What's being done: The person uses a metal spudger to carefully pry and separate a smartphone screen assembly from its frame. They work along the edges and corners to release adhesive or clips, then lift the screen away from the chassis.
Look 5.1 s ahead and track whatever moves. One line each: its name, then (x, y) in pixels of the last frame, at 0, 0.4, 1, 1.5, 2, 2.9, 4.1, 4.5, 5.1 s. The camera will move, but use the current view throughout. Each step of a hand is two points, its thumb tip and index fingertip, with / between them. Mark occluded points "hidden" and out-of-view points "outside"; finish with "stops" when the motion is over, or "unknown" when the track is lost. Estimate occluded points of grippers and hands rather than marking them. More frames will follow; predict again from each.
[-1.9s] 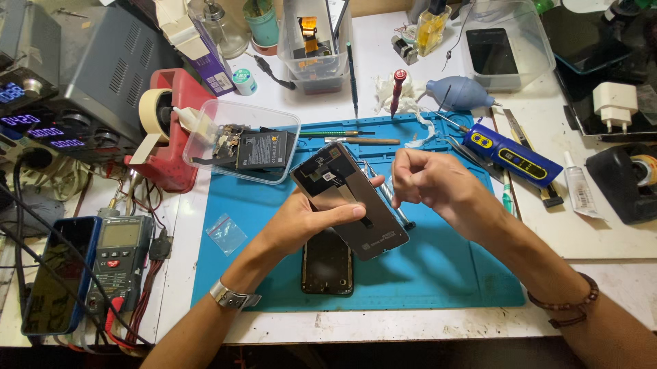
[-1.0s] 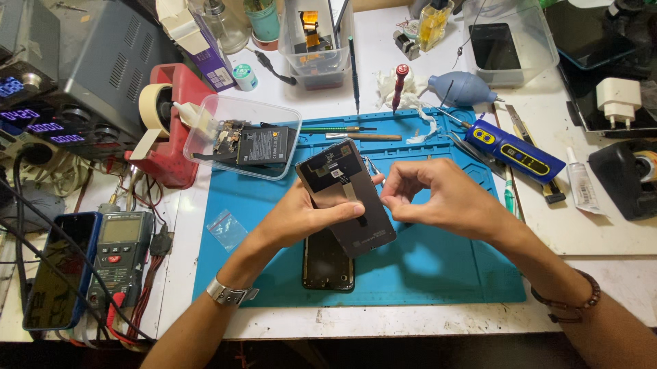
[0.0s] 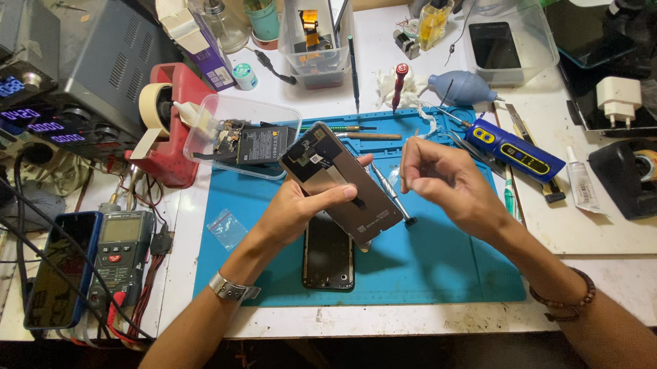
smartphone screen assembly with flex cable: (341, 186) (345, 193) (351, 205) (356, 207) (354, 209) (362, 215) (358, 214) (363, 217) (362, 224)
left hand: (357, 193)/(364, 169) (363, 202)/(371, 176) (368, 218)/(379, 180) (375, 218)/(383, 186) (369, 226)/(381, 179) (382, 225)/(389, 194) (361, 190)/(380, 186) (371, 197)/(386, 189) (360, 195)/(380, 188)
right hand: (406, 178)/(407, 188) (384, 183)/(375, 190) (387, 200)/(383, 206) (387, 196)/(392, 198) (384, 185)/(380, 202) (385, 202)/(392, 202) (386, 189)/(382, 192) (383, 197)/(394, 194) (400, 178)/(403, 185)

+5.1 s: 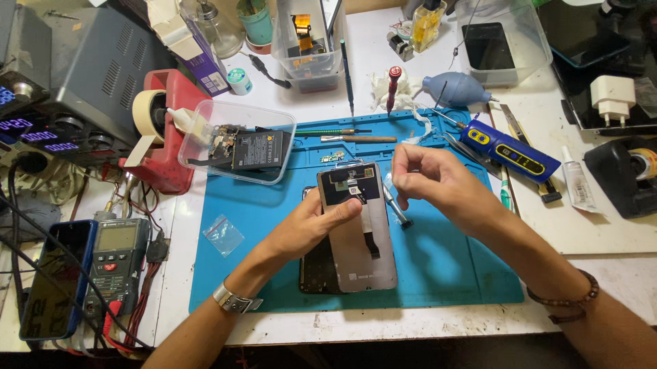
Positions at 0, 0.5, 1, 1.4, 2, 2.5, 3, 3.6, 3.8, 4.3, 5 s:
smartphone screen assembly with flex cable: (357, 228) (352, 221) (359, 219) (366, 221) (366, 223) (367, 226) (358, 237) (359, 240) (359, 240) (348, 246) (344, 245)
left hand: (354, 198)/(374, 191) (349, 187)/(371, 185) (360, 193)/(375, 189) (369, 201)/(385, 195) (368, 199)/(385, 195) (372, 206)/(388, 202) (382, 213)/(394, 214) (377, 211)/(388, 217) (372, 210)/(384, 214) (367, 220)/(376, 216) (361, 218)/(373, 214)
right hand: (394, 181)/(398, 188) (384, 179)/(377, 180) (376, 170)/(367, 167) (376, 167)/(368, 182) (373, 171)/(365, 180) (377, 169)/(378, 187) (388, 155)/(390, 184) (377, 174)/(376, 189) (379, 169)/(382, 184) (383, 179)/(385, 191) (383, 172)/(380, 188)

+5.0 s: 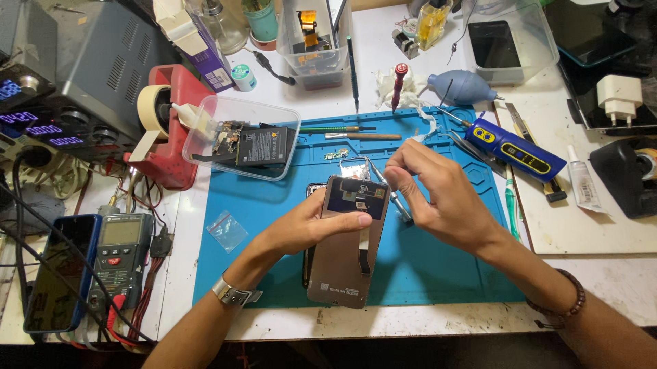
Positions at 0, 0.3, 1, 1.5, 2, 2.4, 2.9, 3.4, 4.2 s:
smartphone screen assembly with flex cable: (349, 242) (350, 243) (345, 244) (341, 244) (346, 244) (356, 243) (357, 244) (350, 248) (335, 265)
left hand: (367, 216)/(378, 211) (372, 220)/(383, 216) (368, 225)/(381, 219) (362, 223)/(375, 215) (369, 216)/(380, 206) (373, 212)/(382, 206) (378, 212)/(383, 218) (370, 239)/(372, 232) (368, 256)/(352, 259)
right hand: (390, 169)/(386, 185) (406, 146)/(400, 178) (388, 189)/(382, 199) (382, 188)/(381, 196) (382, 181)/(385, 186) (391, 172)/(387, 179) (408, 152)/(399, 173) (396, 174)/(384, 173) (381, 224)/(385, 227)

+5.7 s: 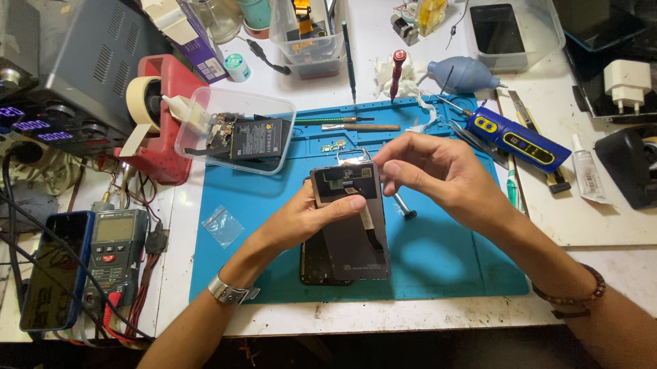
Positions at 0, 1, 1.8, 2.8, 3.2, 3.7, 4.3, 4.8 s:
smartphone screen assembly with flex cable: (351, 221) (335, 239) (339, 223) (352, 223) stops
left hand: (360, 200)/(377, 191) (366, 227)/(378, 225) (353, 193)/(368, 183) (359, 201)/(373, 196) (366, 188)/(378, 191) (366, 190)/(380, 185) (365, 194)/(378, 187) (364, 191)/(377, 190)
right hand: (389, 165)/(373, 164) (380, 206)/(390, 198) (400, 156)/(401, 192) (383, 178)/(380, 182) (377, 186)/(384, 189) (381, 186)/(386, 191) (382, 170)/(379, 178) (378, 182)/(383, 188)

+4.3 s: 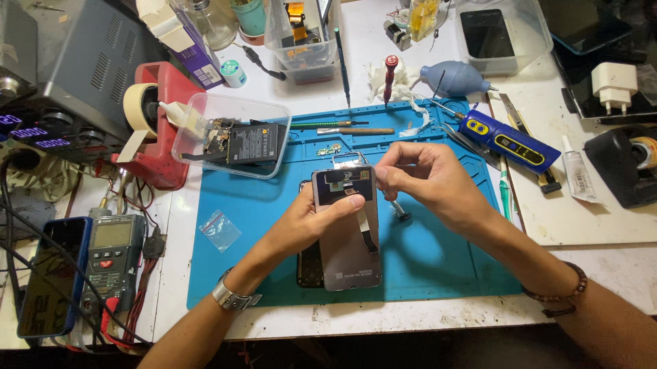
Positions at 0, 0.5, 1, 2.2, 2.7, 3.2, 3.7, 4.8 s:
left hand: (358, 196)/(371, 190) (358, 193)/(370, 192) (361, 192)/(373, 193) (359, 188)/(367, 180) (348, 187)/(358, 182) (356, 189)/(368, 186) (366, 193)/(379, 188) (349, 187)/(358, 181)
right hand: (375, 172)/(372, 181) (372, 184)/(376, 190) (371, 190)/(377, 193) (368, 175)/(364, 180) (380, 162)/(378, 184) (374, 184)/(370, 190) (372, 187)/(377, 189) (372, 176)/(366, 181)

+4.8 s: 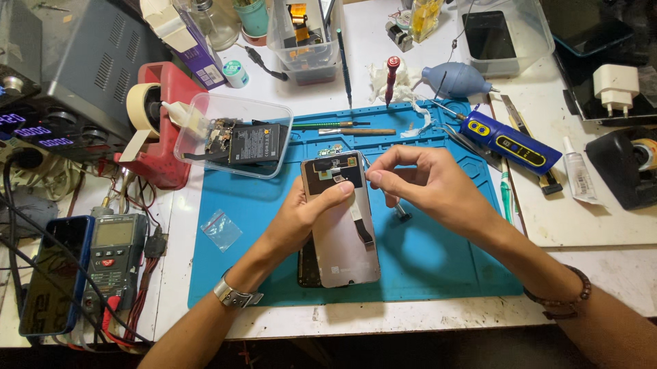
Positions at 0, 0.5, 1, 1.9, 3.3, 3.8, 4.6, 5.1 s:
smartphone screen assembly with flex cable: (341, 218) (344, 221) (354, 222) (343, 222) (337, 208) (339, 210) (346, 218) (344, 212)
left hand: (352, 187)/(360, 180) (356, 186)/(368, 181) (369, 194)/(380, 187) (355, 189)/(363, 179) (345, 172)/(352, 172) (354, 179)/(353, 176) (359, 186)/(366, 184) (355, 182)/(354, 185)
right hand: (374, 176)/(368, 181) (374, 186)/(373, 191) (377, 190)/(382, 191) (375, 183)/(368, 184) (395, 174)/(396, 205) (375, 180)/(364, 179) (372, 195)/(379, 194) (382, 190)/(384, 190)

